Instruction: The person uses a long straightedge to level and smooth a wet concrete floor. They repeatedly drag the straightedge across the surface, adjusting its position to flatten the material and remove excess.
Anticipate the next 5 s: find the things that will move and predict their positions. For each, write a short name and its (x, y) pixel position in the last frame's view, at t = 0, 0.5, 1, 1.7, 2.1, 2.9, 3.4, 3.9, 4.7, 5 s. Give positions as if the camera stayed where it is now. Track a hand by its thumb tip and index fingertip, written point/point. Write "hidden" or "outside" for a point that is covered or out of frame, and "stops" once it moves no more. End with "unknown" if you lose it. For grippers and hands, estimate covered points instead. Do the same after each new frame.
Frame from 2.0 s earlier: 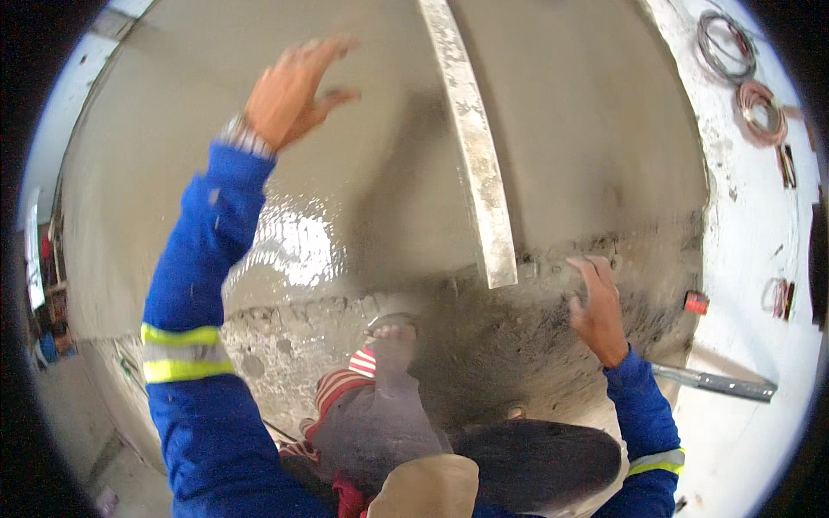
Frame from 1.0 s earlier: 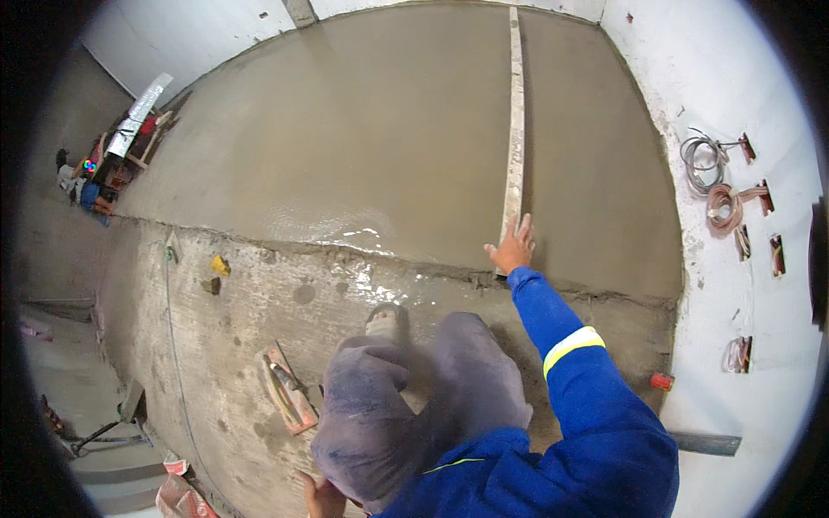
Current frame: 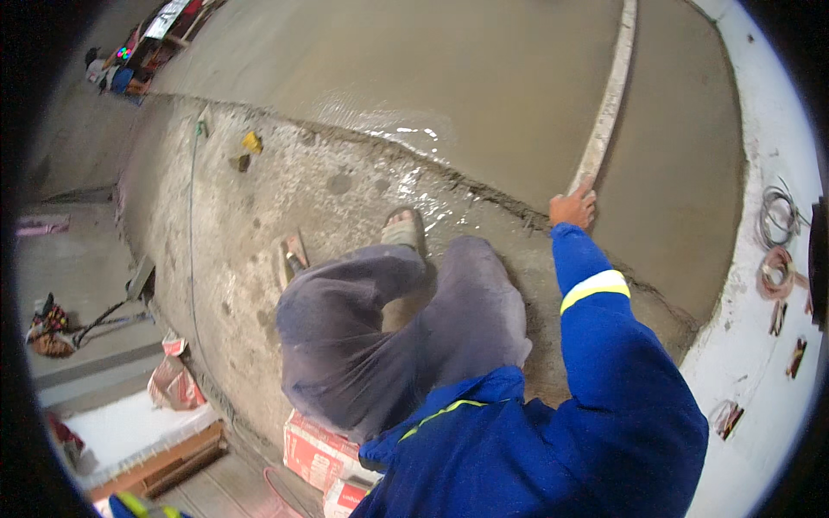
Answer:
long aluminum straightedge: (613, 97) (623, 73) (615, 64) (595, 72) (601, 75) (606, 73) (600, 67) (598, 63) (596, 54) (600, 53)
left hand: outside/(326, 463) (358, 465)/(395, 399) (302, 459)/(312, 451) (342, 505)/(362, 490) (408, 517)/(447, 498) (409, 512)/(459, 496) (432, 232)/(430, 198) (458, 239)/(459, 209) (468, 251)/(466, 219) (470, 252)/(468, 220)
right hand: (564, 198)/(594, 178) (573, 196)/(604, 179) (571, 195)/(601, 176) (558, 205)/(586, 183) (565, 202)/(593, 186) (572, 199)/(579, 188) (570, 199)/(599, 179) stops

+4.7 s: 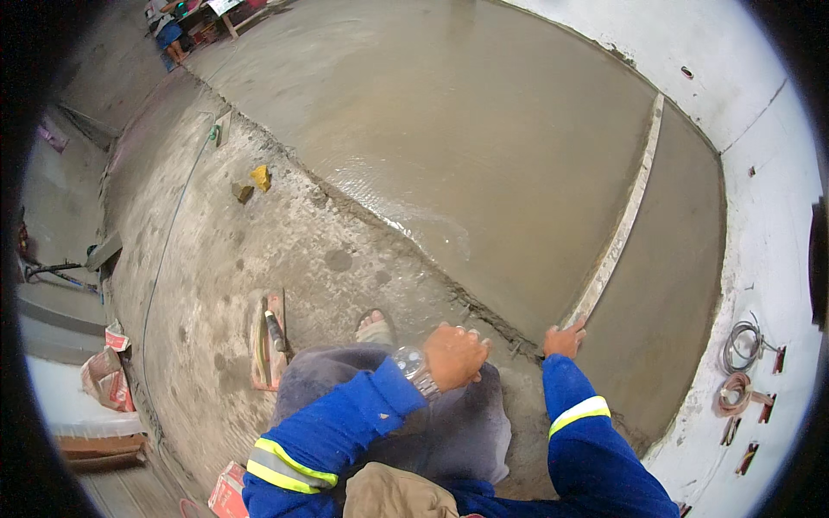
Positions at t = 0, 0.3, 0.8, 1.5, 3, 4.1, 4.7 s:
long aluminum straightedge: (630, 214) (633, 212) (632, 213) (634, 216) (634, 234) (624, 247) (628, 254)
left hand: (473, 379)/(477, 349) (476, 380)/(480, 350) (477, 382)/(483, 351) (477, 388)/(484, 356) (456, 413)/(460, 388) (484, 473)/(494, 454) (476, 476)/(488, 456)

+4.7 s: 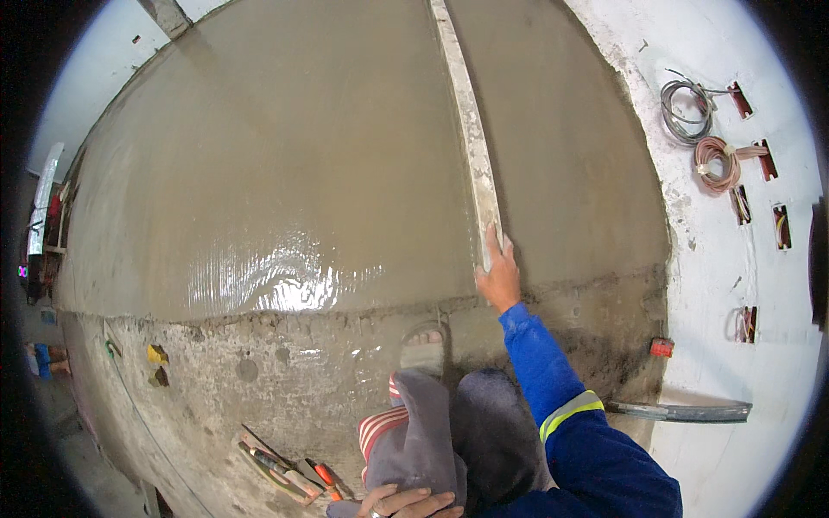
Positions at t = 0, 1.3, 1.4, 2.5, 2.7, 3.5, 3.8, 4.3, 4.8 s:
long aluminum straightedge: (471, 123) (517, 162) (518, 159) (526, 120) (523, 123) (534, 117) (537, 119) (553, 118) (562, 135)
left hand: outside/(449, 513) outside/(452, 516) outside/(455, 516) outside/(464, 512) outside/(464, 514) outside/(466, 501) outside/(468, 498) stops
right hand: (480, 268)/(494, 222) (522, 270)/(536, 229) (524, 269)/(538, 228) (533, 259)/(550, 219) (535, 264)/(552, 226) (547, 257)/(565, 222) (550, 256)/(570, 225) (561, 253)/(582, 221) (566, 253)/(588, 223)

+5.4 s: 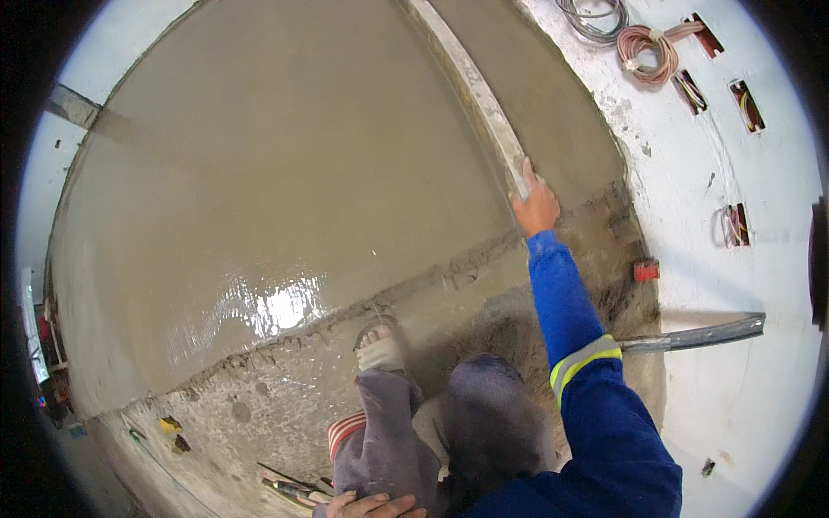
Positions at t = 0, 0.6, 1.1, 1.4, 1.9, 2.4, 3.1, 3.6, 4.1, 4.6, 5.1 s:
long aluminum straightedge: (479, 88) (479, 70) (493, 62) (494, 66) (513, 75) (511, 67) (502, 57) (503, 51) (507, 49) (515, 58) (524, 59)
left hand: outside/(414, 512) outside/(418, 507) outside/(423, 505) outside/(433, 504) (473, 503)/(468, 482) (517, 385)/(517, 355) (541, 287)/(538, 263) (537, 234)/(527, 208) (528, 126)/(489, 101) (527, 128)/(496, 98) (535, 122)/(503, 93)
right hand: (513, 200)/(528, 163) (522, 194)/(536, 159) (534, 181)/(547, 146) (535, 182)/(548, 149) (533, 174)/(546, 140) (534, 178)/(546, 144) (538, 187)/(547, 145) (540, 189)/(548, 146) (527, 195)/(539, 150) (532, 195)/(544, 148) (547, 189)/(554, 142)

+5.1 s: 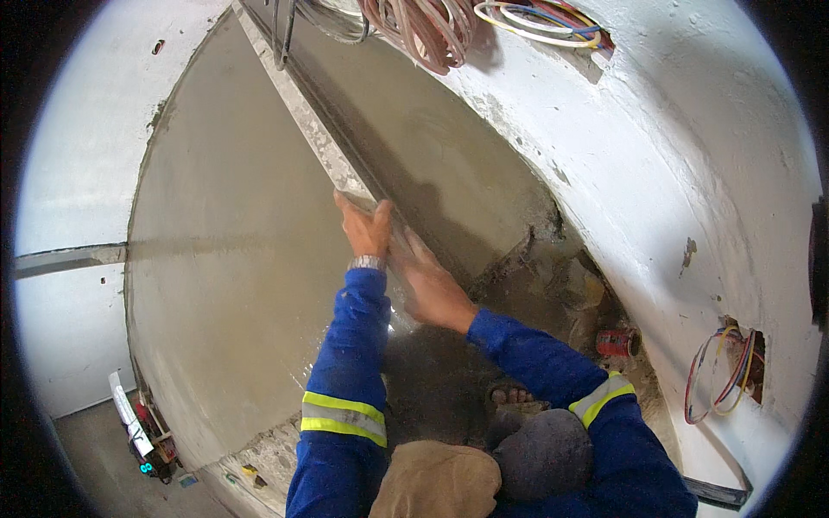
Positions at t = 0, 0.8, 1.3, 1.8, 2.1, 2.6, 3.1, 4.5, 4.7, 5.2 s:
long aluminum straightedge: (321, 142) (333, 122) (339, 111) (355, 105) (353, 99) (376, 94) (380, 93) (389, 109) stops
left hand: (387, 202)/(337, 188) (403, 181)/(348, 171) (409, 164)/(352, 155) (415, 150)/(359, 142) (418, 143)/(360, 135) (441, 140)/(381, 131) (446, 139)/(383, 134) (319, 380)/(309, 355) (284, 370)/(274, 349) (260, 383)/(254, 372)
right hand: (409, 300)/(397, 239) (427, 279)/(411, 214) (431, 264)/(418, 196) (437, 251)/(423, 184) (442, 244)/(430, 176) (473, 237)/(455, 171) (477, 239)/(468, 181) (404, 438)/(399, 433) (435, 435)/(423, 427) (478, 414)/(478, 409)

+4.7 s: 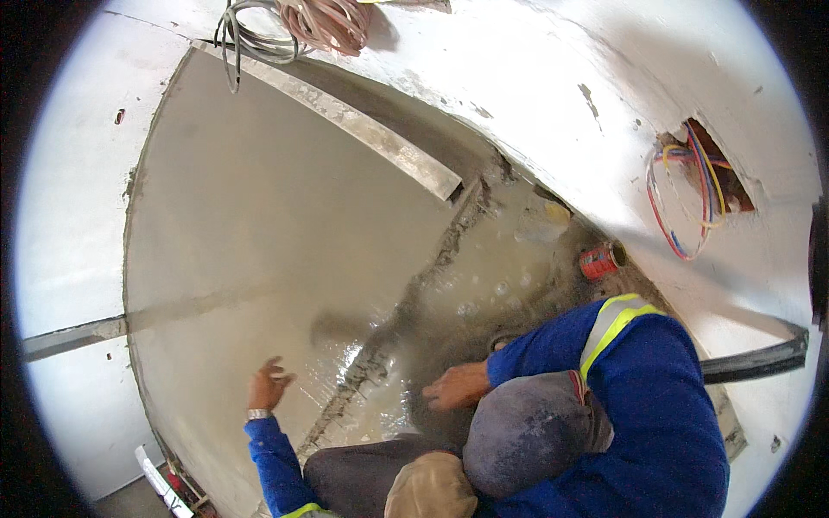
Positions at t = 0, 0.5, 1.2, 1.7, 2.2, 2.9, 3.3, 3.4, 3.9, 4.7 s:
short dark gray metal channel: (749, 364) (749, 364) (749, 364) (749, 364) (749, 364) (749, 364) (693, 444) (703, 454) hidden hidden
left hand: (294, 377)/(281, 359) (275, 402)/(268, 394) (274, 387)/(266, 378) (275, 379)/(268, 371) (275, 377)/(268, 369) (228, 314)/(220, 299) (257, 288)/(251, 266) (265, 279)/(258, 253) (266, 266)/(253, 240) (450, 483)/(435, 462)
right hand: (453, 406)/(439, 401) (493, 379)/(492, 375) (489, 383)/(488, 377) (491, 385)/(487, 381) (493, 384)/(488, 380) (562, 353)/(567, 346) (673, 403)/(673, 394) (693, 417)/(696, 405) (460, 210)/(435, 182) (418, 288)/(411, 285)

